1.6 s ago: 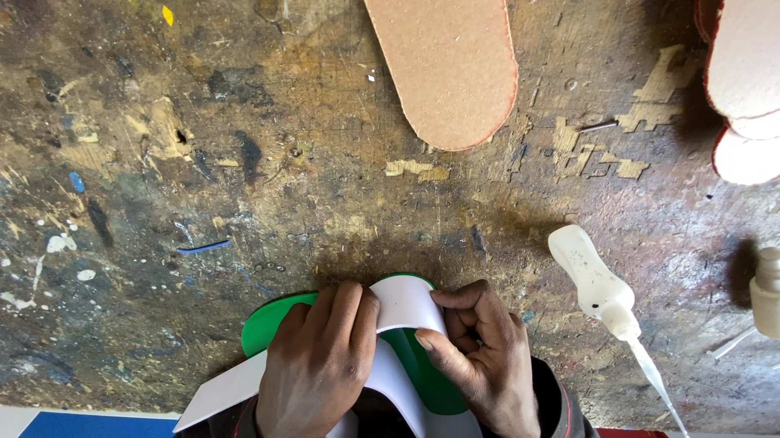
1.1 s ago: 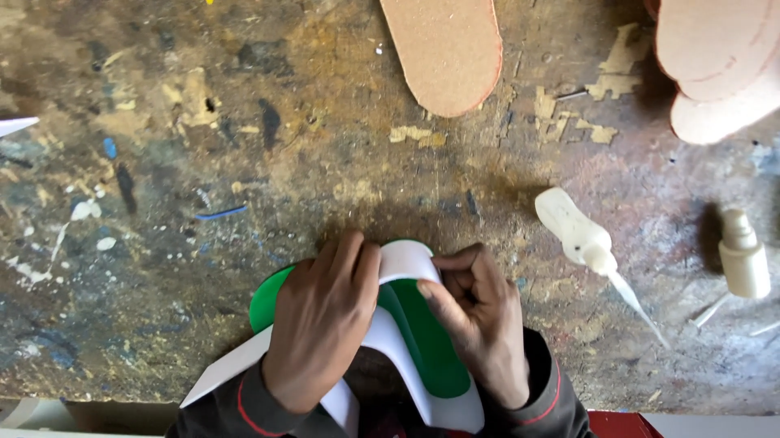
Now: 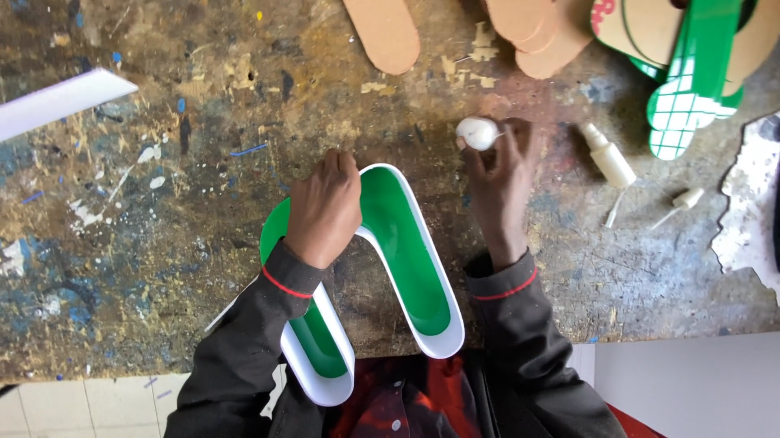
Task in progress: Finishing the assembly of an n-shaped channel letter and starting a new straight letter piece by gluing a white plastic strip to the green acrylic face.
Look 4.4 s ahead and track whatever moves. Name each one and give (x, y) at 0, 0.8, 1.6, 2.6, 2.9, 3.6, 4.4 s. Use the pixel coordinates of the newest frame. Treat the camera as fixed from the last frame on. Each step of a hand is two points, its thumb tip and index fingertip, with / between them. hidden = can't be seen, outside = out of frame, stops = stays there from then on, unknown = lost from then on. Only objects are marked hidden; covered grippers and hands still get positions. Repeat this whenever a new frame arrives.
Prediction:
green n-shaped acrylic letter: (384, 237) (376, 229) (380, 224) stops
white glue bottle with long nozzle: (478, 134) (427, 235) (415, 222) (412, 221) (414, 219) (412, 222) (406, 226)
right hand: (466, 140)/(485, 122) (405, 238)/(426, 237) (398, 224)/(418, 230) (397, 227)/(416, 231) (396, 226)/(416, 228) (397, 224)/(414, 229) (392, 231)/(409, 229)

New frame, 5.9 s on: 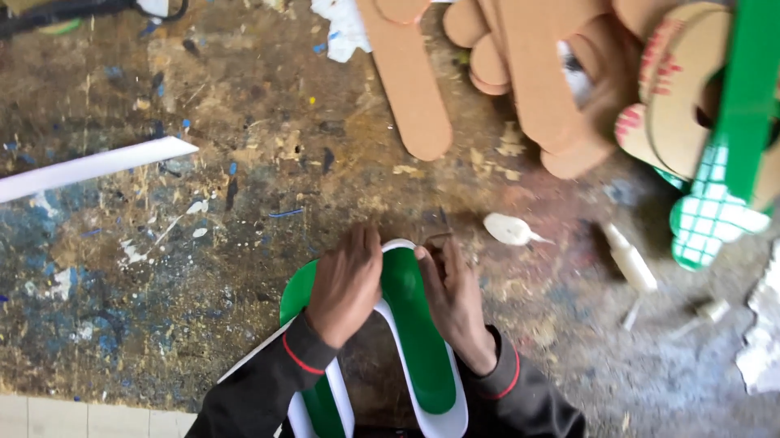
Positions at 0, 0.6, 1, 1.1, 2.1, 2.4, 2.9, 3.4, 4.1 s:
green n-shaped acrylic letter: (400, 302) (400, 280) (403, 294) (396, 289) (397, 297) (395, 293) (383, 302) (396, 287) (402, 233)
bent white plastic strip: (394, 245) (395, 247) (398, 251) (391, 244) (407, 233) (404, 229) (417, 242) (410, 242) (414, 208)
left hand: (366, 264)/(372, 241) (366, 250)/(370, 260) (369, 255)/(373, 263) (366, 252)/(371, 258) (368, 253)/(383, 230) (365, 245)/(379, 222) (381, 241)/(396, 228) (376, 250)/(390, 250) (400, 200)/(398, 211)
right hand: (419, 253)/(426, 267) (419, 250)/(426, 255) (419, 257)/(426, 256) (416, 248)/(420, 246) (434, 249)/(436, 239) (435, 248)/(431, 248) (450, 270)/(436, 259) (445, 264)/(435, 255) (440, 227)/(437, 212)

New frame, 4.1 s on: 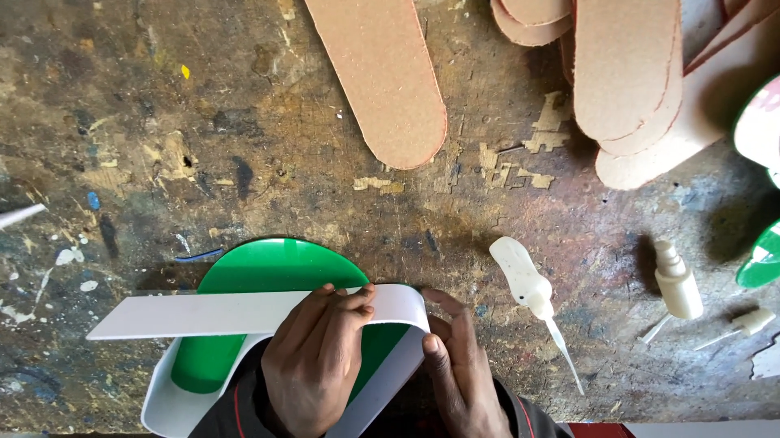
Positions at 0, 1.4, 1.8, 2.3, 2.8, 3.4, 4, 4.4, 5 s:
green n-shaped acrylic letter: (375, 347) (376, 428) outside outside outside (368, 435) outside outside outside
bent white plastic strip: (390, 304) (392, 335) (375, 350) (364, 357) (345, 381) (354, 362) (367, 381) (371, 384) (378, 373)
left hand: (368, 302)/(366, 318) (366, 337)/(367, 346) (361, 340)/(367, 312) (363, 336)/(362, 288) (359, 381)/(339, 331) (325, 360)/(329, 346) (341, 381)/(341, 376) (343, 386)/(336, 382) (346, 364)/(350, 374)
right hand: (429, 333)/(422, 296) (442, 363)/(423, 333) (396, 386)/(391, 352) (370, 404)/(360, 375) (365, 400)/(369, 371) (381, 370)/(378, 355) (392, 380)/(392, 369) (425, 381)/(408, 368) (428, 373)/(402, 373)

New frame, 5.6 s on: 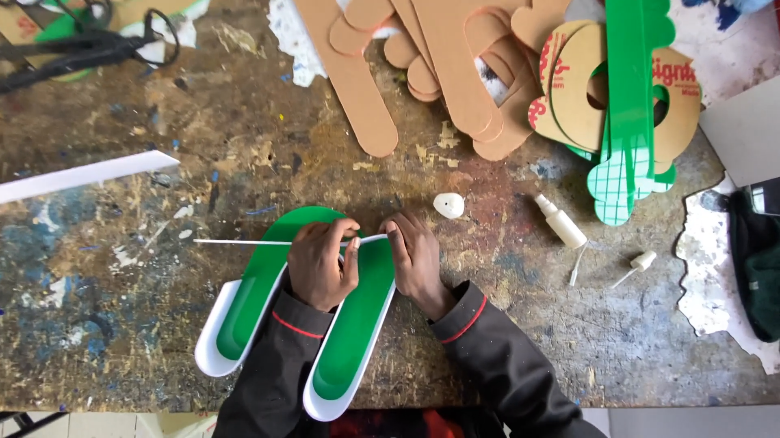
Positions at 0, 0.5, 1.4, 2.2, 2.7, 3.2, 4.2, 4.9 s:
green n-shaped acrylic letter: (362, 292) (361, 273) (365, 247) (364, 251) (365, 254) (359, 285) (359, 300) (359, 298)
white glue bottle with long nozzle: (448, 206) (448, 206) (448, 206) (448, 206) (448, 206) (448, 206) (404, 294) (395, 292)
left hand: (353, 242)/(356, 229) (350, 228)/(352, 235) (354, 215)/(357, 214) (359, 217)/(354, 227) (347, 224)/(345, 236) (352, 243)/(345, 247) (362, 250)/(350, 243) (362, 250)/(349, 243)
right hand: (391, 221)/(380, 236) (391, 244)/(397, 240) (396, 245)/(401, 252) (398, 250)/(404, 258) (394, 242)/(400, 246) (416, 208)/(449, 184) (390, 291)/(402, 277) (378, 286)/(386, 274)

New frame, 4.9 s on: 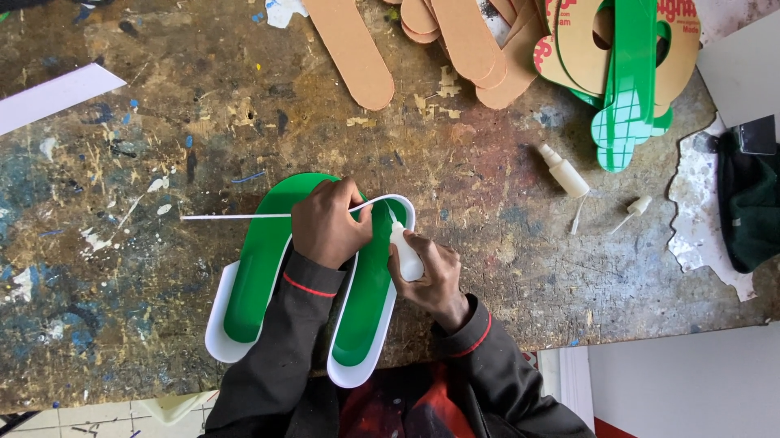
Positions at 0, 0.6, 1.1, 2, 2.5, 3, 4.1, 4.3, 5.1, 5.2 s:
white glue bottle with long nozzle: (406, 253) (405, 253) (403, 254) (385, 262) (383, 257) (385, 270) (484, 172) stops
small white spray bottle: (564, 172) (564, 172) (564, 172) (564, 172) (564, 172) (564, 172) (564, 172) (665, 181) (455, 222) (472, 200)
right hand: (392, 248)/(400, 236) (390, 248)/(399, 237) (388, 254)/(396, 238) (376, 271)/(377, 250) (374, 266)/(374, 244) (378, 278)/(379, 253) (557, 185)/(601, 160) (647, 209)/(661, 191) (454, 244)/(462, 214) (468, 222)/(481, 192)

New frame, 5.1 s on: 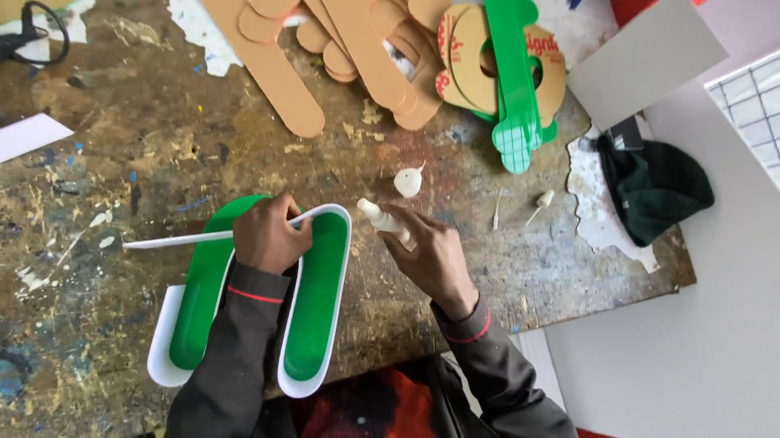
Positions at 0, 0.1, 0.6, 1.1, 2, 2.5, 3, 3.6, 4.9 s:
green n-shaped acrylic letter: (311, 268) (313, 266) (314, 265) (316, 262) (307, 257) (311, 254) (320, 260) (315, 245) (311, 249)
bent white plastic strip: (314, 212) (315, 212) (313, 212) (316, 210) (304, 216) (306, 216) (293, 228) stops
small white spray bottle: (385, 221) (400, 204) (358, 188) stops
left hand: (307, 225)/(293, 220) (308, 224)/(295, 217) (309, 225)/(295, 219) (306, 221)/(300, 215) (292, 231)/(301, 209) (278, 239)/(296, 225) (244, 243)/(267, 228) (255, 233)/(279, 227) (270, 234)/(295, 229)
right hand: (379, 233)/(382, 206) (392, 216)/(399, 189) (337, 210)/(331, 200) (338, 206)/(328, 202) (324, 209)/(309, 210) (329, 206)/(309, 207) (337, 210)/(316, 210) (332, 207)/(309, 203) (315, 205)/(308, 211)

